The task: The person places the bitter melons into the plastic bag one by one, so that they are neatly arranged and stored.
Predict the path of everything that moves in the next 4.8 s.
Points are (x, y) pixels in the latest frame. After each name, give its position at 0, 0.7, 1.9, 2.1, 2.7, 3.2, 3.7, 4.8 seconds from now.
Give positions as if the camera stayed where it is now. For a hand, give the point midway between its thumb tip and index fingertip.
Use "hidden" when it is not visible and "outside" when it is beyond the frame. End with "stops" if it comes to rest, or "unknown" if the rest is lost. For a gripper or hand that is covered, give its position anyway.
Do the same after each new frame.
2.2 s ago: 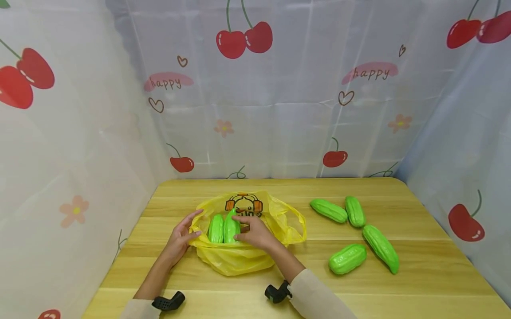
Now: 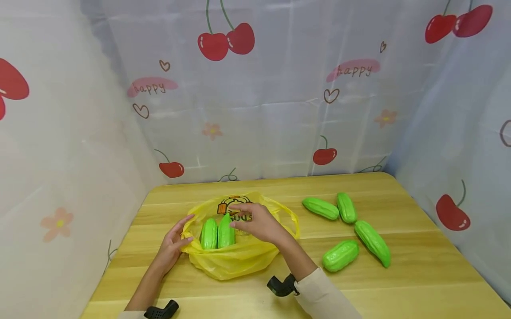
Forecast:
right hand: (231, 216) (243, 209) (307, 207) (318, 209) (347, 215) (362, 219) (368, 225) (367, 234)

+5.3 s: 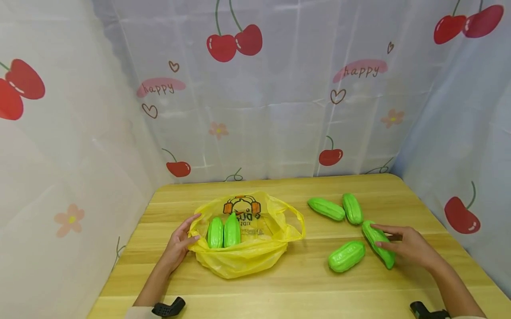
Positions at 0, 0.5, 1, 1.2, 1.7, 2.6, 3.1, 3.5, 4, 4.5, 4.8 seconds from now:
long green bitter melon: (378, 245) (379, 239) (373, 234) (371, 232) (362, 228) (339, 222) (322, 222) (307, 222) (289, 215) (274, 214) (267, 213)
right hand: (375, 234) (378, 229) (372, 224) (370, 221) (363, 218) (338, 215) (321, 214) (307, 213) (289, 208) (274, 206) (268, 205)

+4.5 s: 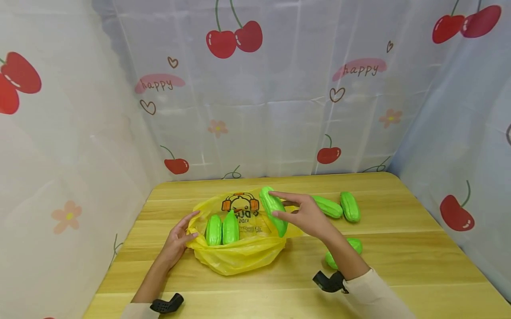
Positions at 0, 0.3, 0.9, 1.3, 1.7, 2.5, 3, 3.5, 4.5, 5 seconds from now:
long green bitter melon: (274, 211) (267, 211) (255, 211) (250, 212) (249, 213) (249, 212) (249, 217) (249, 221) (247, 227) (247, 227)
right hand: (273, 204) (267, 203) (255, 203) (249, 205) (247, 207) (247, 207) (247, 213) (246, 217) (246, 223) (246, 223)

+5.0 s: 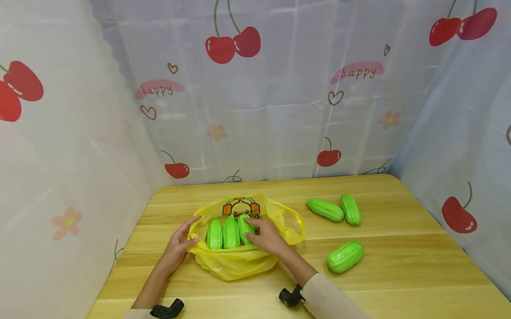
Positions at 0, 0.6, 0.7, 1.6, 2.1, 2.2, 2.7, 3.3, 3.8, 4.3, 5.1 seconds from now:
right hand: (246, 226) (246, 229) (245, 229) (246, 224) (248, 219) (249, 218) (262, 211) (292, 210) (316, 214) (339, 221) (357, 237)

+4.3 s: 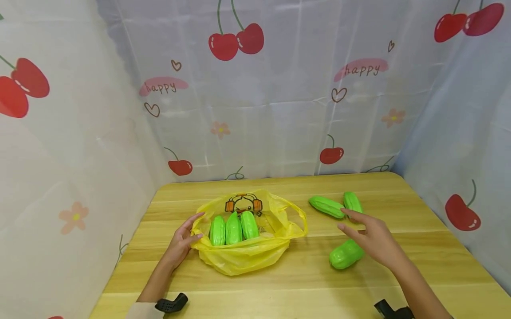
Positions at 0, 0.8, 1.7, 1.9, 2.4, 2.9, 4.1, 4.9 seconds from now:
plump green bitter melon: (347, 254) (347, 254) (348, 254) (348, 255) (347, 255) (341, 254) (327, 247) (309, 223)
right hand: (341, 218) (359, 235) (349, 245) (346, 247) (344, 247) (336, 245) (323, 241) (308, 219)

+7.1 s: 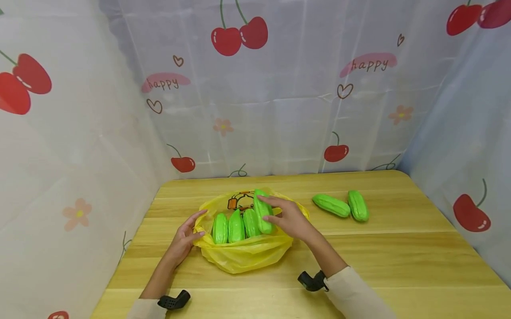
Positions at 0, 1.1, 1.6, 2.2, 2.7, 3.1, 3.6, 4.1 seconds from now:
right hand: (263, 207) (260, 209) (263, 212) (265, 214) stops

